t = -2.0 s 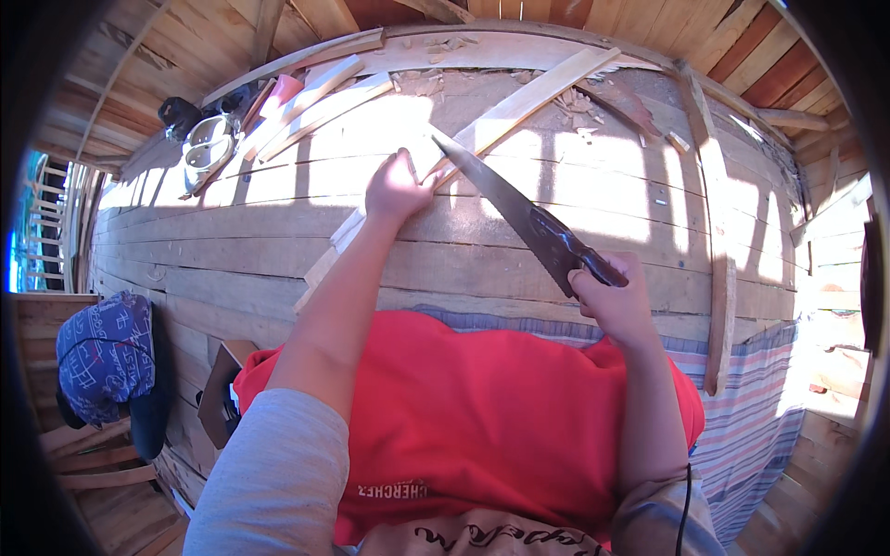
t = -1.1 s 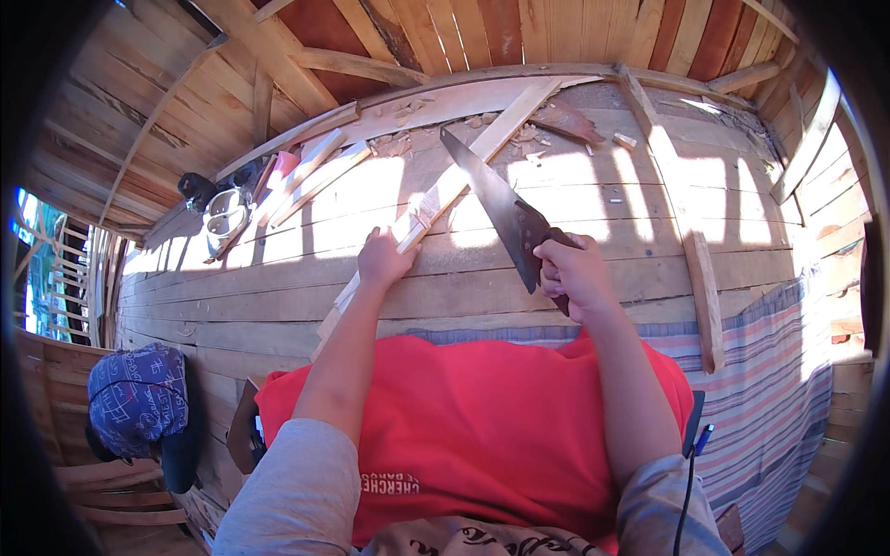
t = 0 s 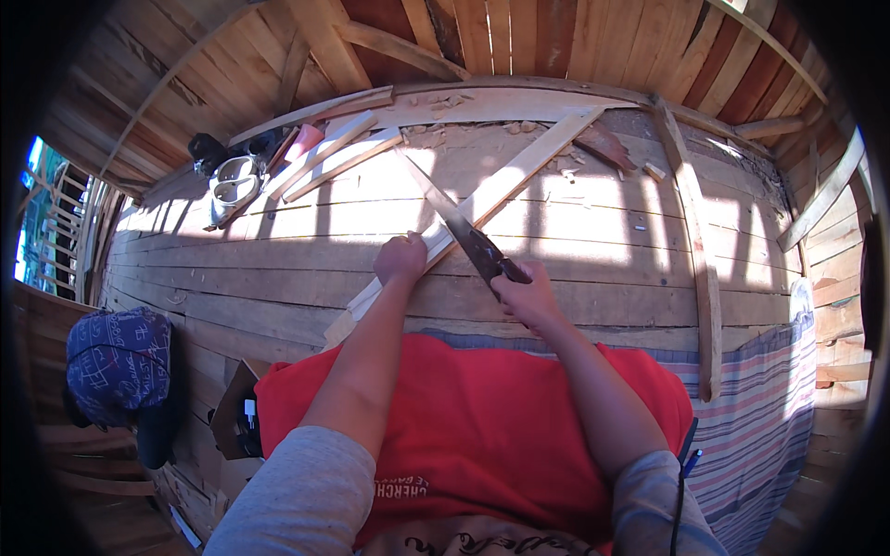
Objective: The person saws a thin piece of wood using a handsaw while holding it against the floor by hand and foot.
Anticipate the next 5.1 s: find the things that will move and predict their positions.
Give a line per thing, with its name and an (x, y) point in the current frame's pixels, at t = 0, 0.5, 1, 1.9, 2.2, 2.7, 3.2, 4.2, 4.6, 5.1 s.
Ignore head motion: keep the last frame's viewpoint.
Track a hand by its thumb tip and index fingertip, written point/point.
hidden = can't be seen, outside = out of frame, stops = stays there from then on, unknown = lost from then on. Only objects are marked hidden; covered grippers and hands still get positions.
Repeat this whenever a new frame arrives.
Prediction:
handsaw with dark handle: (462, 229) (467, 248) (459, 239) (469, 262) (462, 244) (465, 247) (481, 237) (464, 250) (464, 254) (480, 259)
right hand: (492, 280)/(505, 290) (499, 310)/(514, 323) (486, 297)/(505, 310) (500, 325)/(523, 339) (496, 306)/(511, 319) (501, 312)/(519, 322) (524, 277)/(534, 287) (501, 315)/(518, 325) (499, 319)/(520, 328) (508, 318)/(530, 328)

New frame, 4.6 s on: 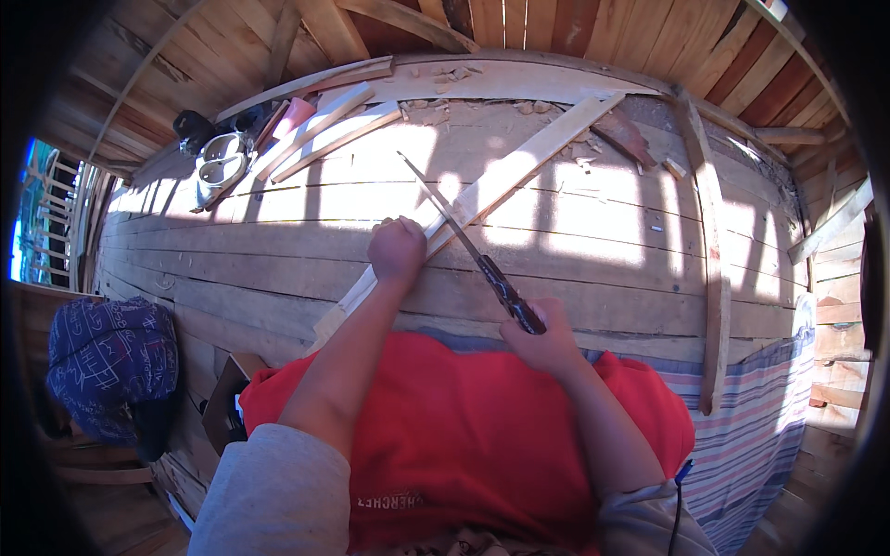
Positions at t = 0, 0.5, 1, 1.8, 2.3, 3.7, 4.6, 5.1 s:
handsaw with dark handle: (473, 250) (490, 257) (460, 226) (477, 228) (494, 213) (520, 208) (557, 199) (619, 179)
short thin pale wood piece: (389, 263) (397, 257) (393, 251) (391, 251) (394, 247) (400, 234) (362, 254) (366, 246)
left hand: (406, 218)/(406, 236) (415, 218)/(415, 235) (405, 213)/(404, 229) (402, 213)/(401, 228) (403, 211)/(402, 226) (411, 251)/(392, 215) (421, 270)/(396, 239) (402, 244)/(403, 228)
right hand: (508, 325)/(529, 336) (517, 324)/(540, 336) (497, 294)/(518, 308) (511, 269)/(523, 282) (529, 273)/(540, 285) (552, 274)/(559, 283) (584, 252)/(589, 272) (633, 239)/(631, 260)

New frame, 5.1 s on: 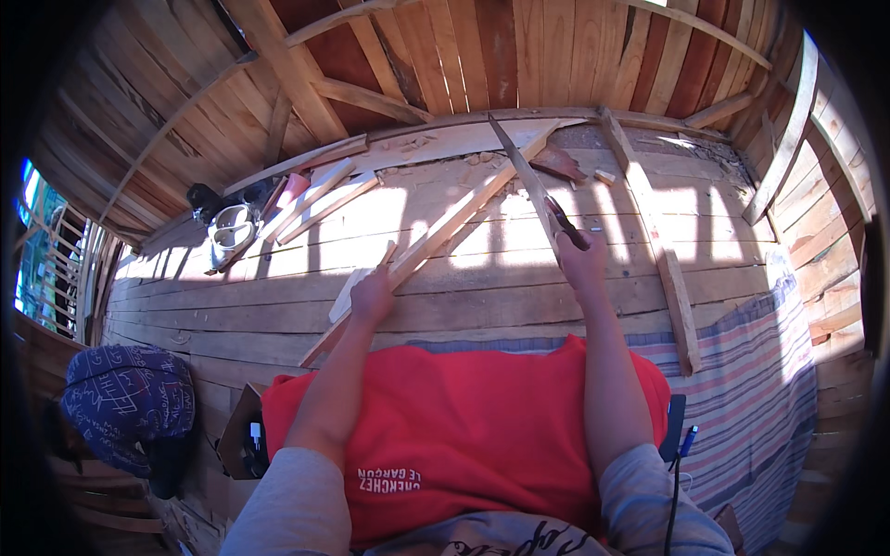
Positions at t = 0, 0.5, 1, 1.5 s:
handsaw with dark handle: (537, 192) (563, 191) (507, 206) (535, 247)
long pale wooden plank: (438, 234) (437, 228) (450, 234) (470, 218)
left hand: (384, 284)/(384, 271) (392, 274)/(390, 261) (405, 288)/(405, 284) (398, 287)/(400, 284)
right hand: (560, 235)/(564, 253) (572, 228)/(577, 242) (518, 250)/(529, 259) (623, 310)/(619, 313)

